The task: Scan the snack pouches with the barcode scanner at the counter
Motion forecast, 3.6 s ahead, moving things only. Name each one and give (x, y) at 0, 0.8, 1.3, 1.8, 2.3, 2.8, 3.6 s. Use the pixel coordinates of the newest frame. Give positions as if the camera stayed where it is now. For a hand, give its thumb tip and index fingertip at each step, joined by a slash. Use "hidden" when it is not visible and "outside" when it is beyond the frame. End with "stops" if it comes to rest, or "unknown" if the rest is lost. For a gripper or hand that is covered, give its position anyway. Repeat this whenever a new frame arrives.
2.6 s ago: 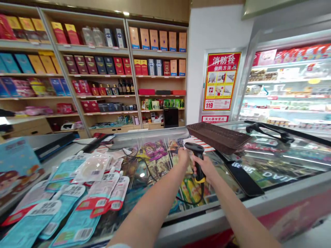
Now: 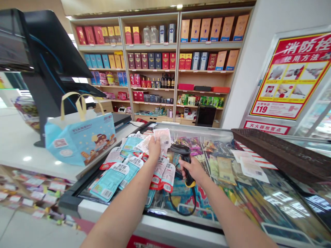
black and yellow barcode scanner: (185, 160) (201, 155) (252, 161) (255, 162) (219, 156) (177, 156) (180, 159)
clear white snack packet: (162, 138) (179, 138) (224, 147) (229, 153) stops
clear white snack packet: hidden (149, 144) (149, 144) (149, 144) (149, 144) (151, 144) (159, 140)
left hand: (158, 139)/(159, 138) (175, 138)/(175, 136) (218, 147)/(216, 142) (218, 148)/(215, 140) (185, 135)/(183, 130) (153, 147)/(145, 142) (152, 138)/(152, 139)
right hand: (177, 161)/(181, 162) (193, 154)/(197, 157) (242, 157)/(244, 161) (245, 159)/(247, 162) (210, 154)/(213, 159) (171, 156)/(174, 159) (174, 161)/(176, 162)

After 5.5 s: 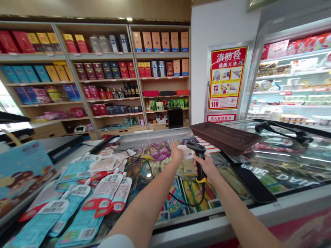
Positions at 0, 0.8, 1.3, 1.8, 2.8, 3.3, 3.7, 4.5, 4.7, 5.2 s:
black and yellow barcode scanner: (199, 157) (132, 167) (136, 168) (133, 170) (143, 162) (189, 157) (202, 158) (149, 162) (135, 166) (137, 170)
clear white snack packet: (185, 152) (177, 156) (177, 156) (177, 156) (177, 156) hidden hidden hidden hidden hidden
clear white snack packet: (104, 163) (101, 165) (105, 162) (109, 158) (124, 155) hidden hidden (183, 157) stops
left hand: (178, 150)/(174, 142) (110, 166)/(99, 161) unknown
right hand: (190, 156)/(194, 159) (123, 169)/(130, 172) (126, 171)/(133, 172) (123, 175)/(130, 173) (135, 164)/(141, 167) (180, 157)/(184, 159) (193, 157)/(197, 159) (140, 163)/(146, 167) (127, 166)/(134, 171) (129, 171)/(135, 176)

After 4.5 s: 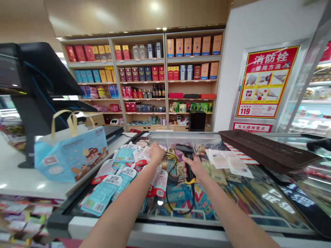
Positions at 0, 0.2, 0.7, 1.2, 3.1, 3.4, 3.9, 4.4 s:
black and yellow barcode scanner: (188, 158) (175, 158) (175, 162) (173, 164) (247, 166) (229, 159) (183, 151) (184, 155)
clear white snack packet: (148, 153) (148, 153) (147, 153) (152, 148) hidden (219, 160) stops
clear white snack packet: hidden hidden hidden hidden hidden hidden (140, 153) (152, 153)
left hand: (162, 149)/(157, 142) (152, 153)/(145, 146) (144, 151)/(144, 149) (147, 147)/(147, 147) unknown
right hand: (181, 156)/(185, 161) (169, 157)/(173, 163) (168, 162)/(172, 167) (166, 166)/(171, 166) (238, 161)/(241, 165) (221, 157)/(224, 161) (177, 151)/(180, 156) (178, 156)/(181, 161)

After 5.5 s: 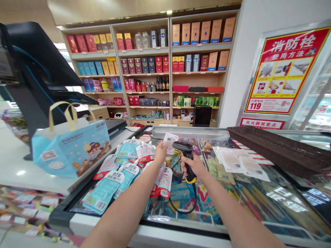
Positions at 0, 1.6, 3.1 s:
black and yellow barcode scanner: (187, 156) (256, 160) (187, 153)
clear white snack packet: (170, 143) hidden (231, 157)
right hand: (180, 157)/(183, 158) (245, 156)/(246, 159) (181, 152)/(183, 159)

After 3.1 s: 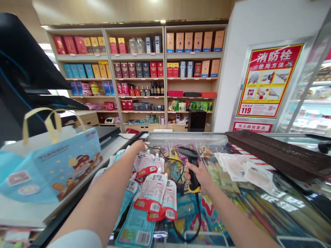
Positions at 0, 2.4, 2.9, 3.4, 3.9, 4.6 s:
black and yellow barcode scanner: (191, 163) (200, 170) (209, 165) (274, 176) (278, 180) (199, 167)
clear white snack packet: hidden hidden (187, 155) (234, 163) (238, 164) (259, 175)
right hand: (185, 162)/(188, 169) (193, 172)/(195, 173) (201, 166)/(203, 168) (263, 172)/(264, 175) (266, 175)/(266, 179) (192, 167)/(196, 173)

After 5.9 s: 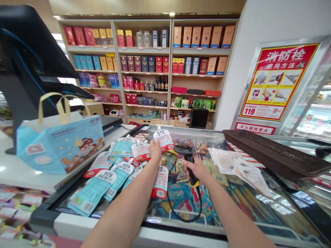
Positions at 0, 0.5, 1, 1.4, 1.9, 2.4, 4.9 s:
black and yellow barcode scanner: (188, 158) (188, 159) (228, 159) (243, 161) (238, 162) (198, 161) (224, 158)
red and white spouted pouch: (164, 140) (167, 139) (194, 146) (211, 151) (211, 153) (211, 153) hidden
red and white spouted pouch: (160, 183) (160, 183) (160, 183) (160, 183) (160, 183) (157, 183) (205, 151)
right hand: (181, 161)/(186, 165) (181, 160)/(186, 165) (220, 158)/(223, 160) (233, 159)/(236, 161) (230, 160)/(233, 164) (190, 161)/(194, 165) (216, 157)/(219, 160)

